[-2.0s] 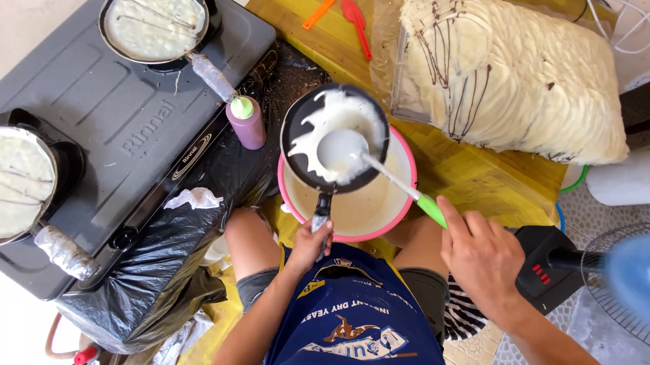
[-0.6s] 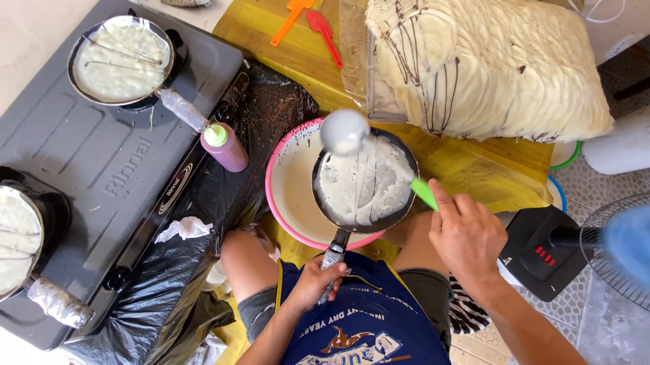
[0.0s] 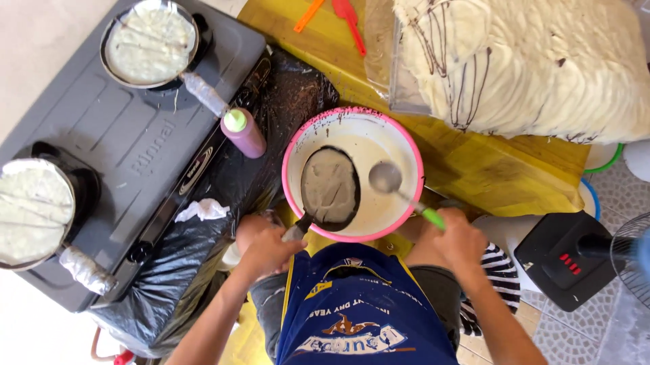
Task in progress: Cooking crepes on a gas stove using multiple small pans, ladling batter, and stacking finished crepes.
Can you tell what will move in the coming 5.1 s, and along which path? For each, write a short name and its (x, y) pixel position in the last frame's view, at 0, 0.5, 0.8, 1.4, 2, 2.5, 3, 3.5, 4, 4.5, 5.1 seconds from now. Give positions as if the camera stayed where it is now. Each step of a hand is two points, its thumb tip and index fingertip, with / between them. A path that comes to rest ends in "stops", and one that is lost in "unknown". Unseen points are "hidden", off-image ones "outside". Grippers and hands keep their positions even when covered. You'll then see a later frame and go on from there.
small black frying pan with wrapped handle: (330, 189) (345, 148) (309, 130) outside (57, 205) (48, 213) stops
small black frying pan with wrapped handle: (27, 213) (27, 213) (27, 213) (18, 221) (262, 116) (518, 33) (460, 29) outside (163, 206) (219, 214) (343, 204)
metal ladle with green handle: (408, 200) (387, 220) stops
squeeze bottle of chocolate sauce with green cap: (244, 133) (244, 133) (244, 133) (244, 133) (244, 133) (244, 133) (244, 133) (244, 133) (244, 133) (284, 131) (380, 231)
left hand: (305, 245)/(292, 253) (329, 253)/(320, 245) (303, 258)/(309, 259) outside (91, 251)/(112, 259) unknown
right hand: (440, 230)/(438, 210) (410, 235)/(404, 234) (391, 230)/(403, 217) (72, 264)/(83, 276) (346, 205)/(328, 209) (489, 151)/(510, 133) (510, 104)/(514, 68) (445, 92)/(451, 71) (249, 215)/(263, 216) (264, 147)/(291, 109) (401, 233)/(387, 207)

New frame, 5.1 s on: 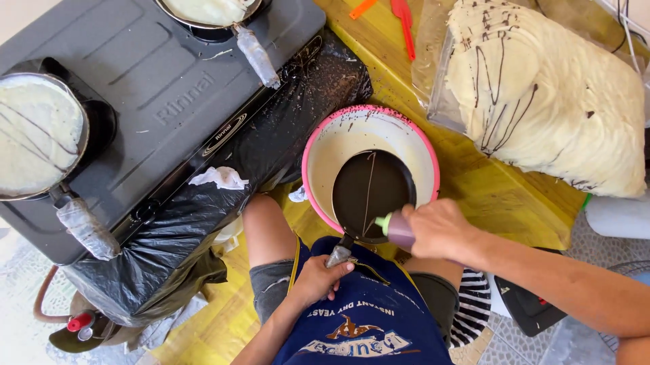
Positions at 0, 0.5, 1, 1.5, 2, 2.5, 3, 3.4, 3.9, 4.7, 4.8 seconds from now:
small black frying pan with wrapped handle: (374, 196) (253, 158) (157, 184) (334, 179) (350, 172) (343, 156) (357, 132) (389, 177) (404, 191) (414, 176) (394, 171)
metal ladle with green handle: (392, 224) (392, 224) (392, 224) (406, 212) (422, 207) (427, 170) (433, 178) (427, 186) (450, 188) (439, 197) (448, 190)
squeeze bottle of chocolate sauce with green cap: (402, 229) (370, 140) (242, 133) stops
left hand: (353, 263)/(339, 273) (276, 263)/(270, 270) (235, 289)/(234, 291) (312, 248)/(296, 265) (320, 219)/(301, 237) (317, 211)/(311, 230) (346, 218)/(343, 228) (358, 210)/(349, 231) (359, 247)/(349, 258) (369, 248)/(357, 256) (355, 236)/(342, 244)
right hand: (426, 235)/(413, 207) (351, 155)/(373, 119) (273, 173)/(290, 132) (422, 223)/(422, 224) (463, 240)/(461, 226) (474, 212)/(463, 193) (488, 229)/(479, 207) (463, 231)/(462, 208) (479, 237)/(480, 214) (481, 241)/(484, 220) (478, 239)/(483, 219)

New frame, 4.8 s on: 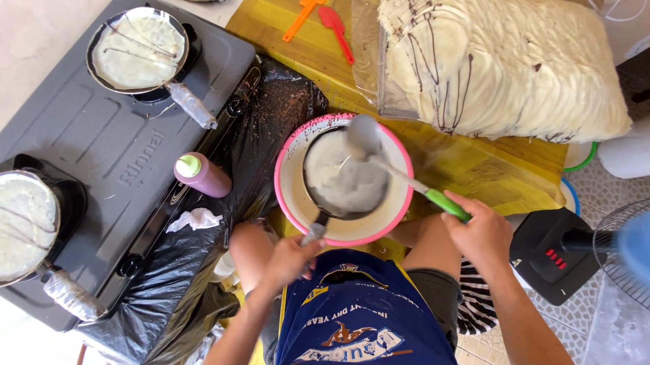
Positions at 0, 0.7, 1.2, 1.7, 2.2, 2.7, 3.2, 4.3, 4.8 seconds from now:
small black frying pan with wrapped handle: (346, 172) (330, 179) (319, 188) (179, 57) (137, 51) (140, 58) stops
small black frying pan with wrapped handle: (138, 51) (138, 51) (138, 51) outside (392, 98) (443, 51) (444, 33) (124, 215) (233, 206)
metal ladle with green handle: (403, 177) (375, 221) (382, 225) stops
squeeze bottle of chocolate sauce with green cap: (202, 174) (202, 174) (202, 174) (202, 174) (202, 174) (202, 174) (202, 174) (202, 174) (301, 202)
left hand: (325, 243)/(316, 253) (292, 232)/(273, 244) (318, 241)/(313, 259) (221, 109)/(232, 124) (156, 100)/(195, 98) (275, 192)/(317, 204) (309, 210)/(329, 220) (207, 294)/(209, 296) (247, 283)/(250, 306)
right hand: (442, 218)/(442, 198) (393, 235)/(395, 235) (238, 110)/(239, 111) (252, 33)/(237, 59) (441, 164)/(418, 161) (490, 117)/(493, 88) (511, 82)/(498, 48) (232, 191)/(245, 170) (275, 220)/(286, 184)

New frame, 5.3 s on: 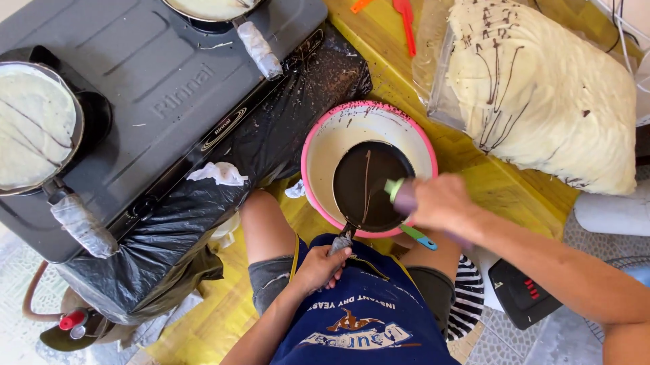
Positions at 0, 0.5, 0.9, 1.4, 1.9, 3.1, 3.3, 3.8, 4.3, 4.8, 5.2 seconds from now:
small black frying pan with wrapped handle: (374, 187) (222, 140) (101, 181) (341, 166) (356, 162) (388, 141) (394, 177) (405, 179) (376, 175) (382, 170) (348, 156)
metal ladle with green handle: (405, 229) (405, 229) (402, 220) (397, 210) (426, 204) (420, 183) (426, 183) (448, 181) (440, 194) (391, 223) (413, 207)
squeeze bottle of chocolate sauce with green cap: (418, 203) (339, 131) (244, 126) stops
left hand: (350, 250)/(342, 265) (262, 251)/(263, 266) (213, 283)/(219, 274) (313, 241)/(301, 261) (316, 210)/(297, 222) (359, 201)/(359, 222) (359, 207)/(353, 228) (359, 235)/(349, 248) (338, 228)/(321, 237) (323, 219)/(303, 226) (313, 214)/(290, 217)
right hand: (418, 229)/(423, 205) (323, 146)/(340, 107) (256, 160)/(282, 114) (418, 222)/(415, 229) (469, 235)/(462, 221) (465, 228)/(460, 206) (457, 225)/(456, 202) (474, 229)/(480, 209) (460, 233)/(463, 215) (402, 239)/(401, 236) (428, 235)/(426, 225)

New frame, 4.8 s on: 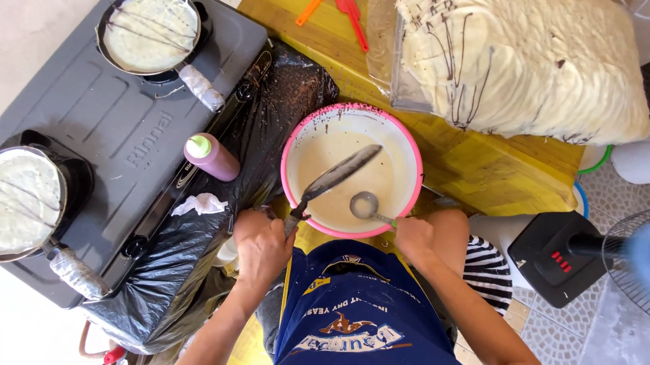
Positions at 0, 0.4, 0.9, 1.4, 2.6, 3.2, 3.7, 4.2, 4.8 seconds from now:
small black frying pan with wrapped handle: (19, 203) (19, 203) (19, 203) (19, 203) outside (204, 149) (485, 60) (463, 46) (190, 160)
small black frying pan with wrapped handle: (342, 172) (318, 164) (345, 172) (331, 169) (268, 141) (24, 203) (29, 211) stops
metal ladle with green handle: (385, 219) (399, 199) (390, 175) (401, 197) hidden (385, 230) stops
left hand: (298, 230)/(278, 240) (295, 226)/(277, 233) (317, 230)/(313, 245) (307, 229)/(289, 237) (253, 236)/(261, 247) (75, 254)/(103, 260) unknown
right hand: (398, 234)/(398, 230) (418, 225)/(414, 215) (415, 210)/(416, 193) (431, 224)/(428, 210) (7, 271)/(24, 278) (286, 219)/(294, 240) (466, 166)/(483, 149) (514, 122)/(517, 91) (278, 227)/(263, 247)

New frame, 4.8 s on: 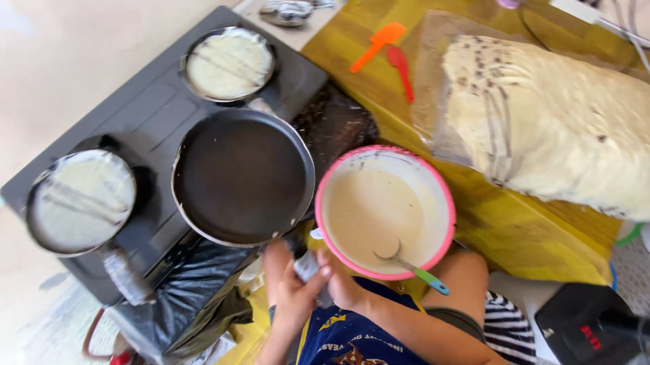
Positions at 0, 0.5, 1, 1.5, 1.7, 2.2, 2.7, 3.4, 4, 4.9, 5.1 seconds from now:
small black frying pan with wrapped handle: (243, 176) (209, 239) (369, 235) (373, 231) (309, 215) (178, 239) (344, 217) (363, 202) (355, 191) (400, 220) (400, 217)
metal ladle with green handle: (409, 267) (409, 267) (409, 267) (409, 267) (409, 267) (412, 256) (414, 247) (414, 231) (422, 206) (441, 218) (455, 221)
squeeze bottle of chocolate sauce with green cap: (263, 176) (268, 174) (390, 217) (430, 257) (385, 189) (258, 186) stops
left hand: (326, 270)/(317, 256) (243, 329)/(244, 343) (350, 304)/(345, 308) (354, 299)/(350, 305) (307, 300)/(302, 314) (252, 336)/(252, 341) (327, 286)/(310, 301) (337, 248)/(330, 264) (348, 264)/(352, 277) (370, 276)/(358, 287) (369, 280)/(361, 296)
right hand: (318, 250)/(301, 268) (249, 187)/(272, 157) (396, 236)/(401, 219) (414, 269)/(433, 247) (363, 193)/(382, 169) (270, 216)/(288, 170) (441, 257)/(440, 262) (456, 265)/(451, 246) (465, 244)/(459, 224) (461, 259)/(467, 242) (483, 266)/(494, 248)

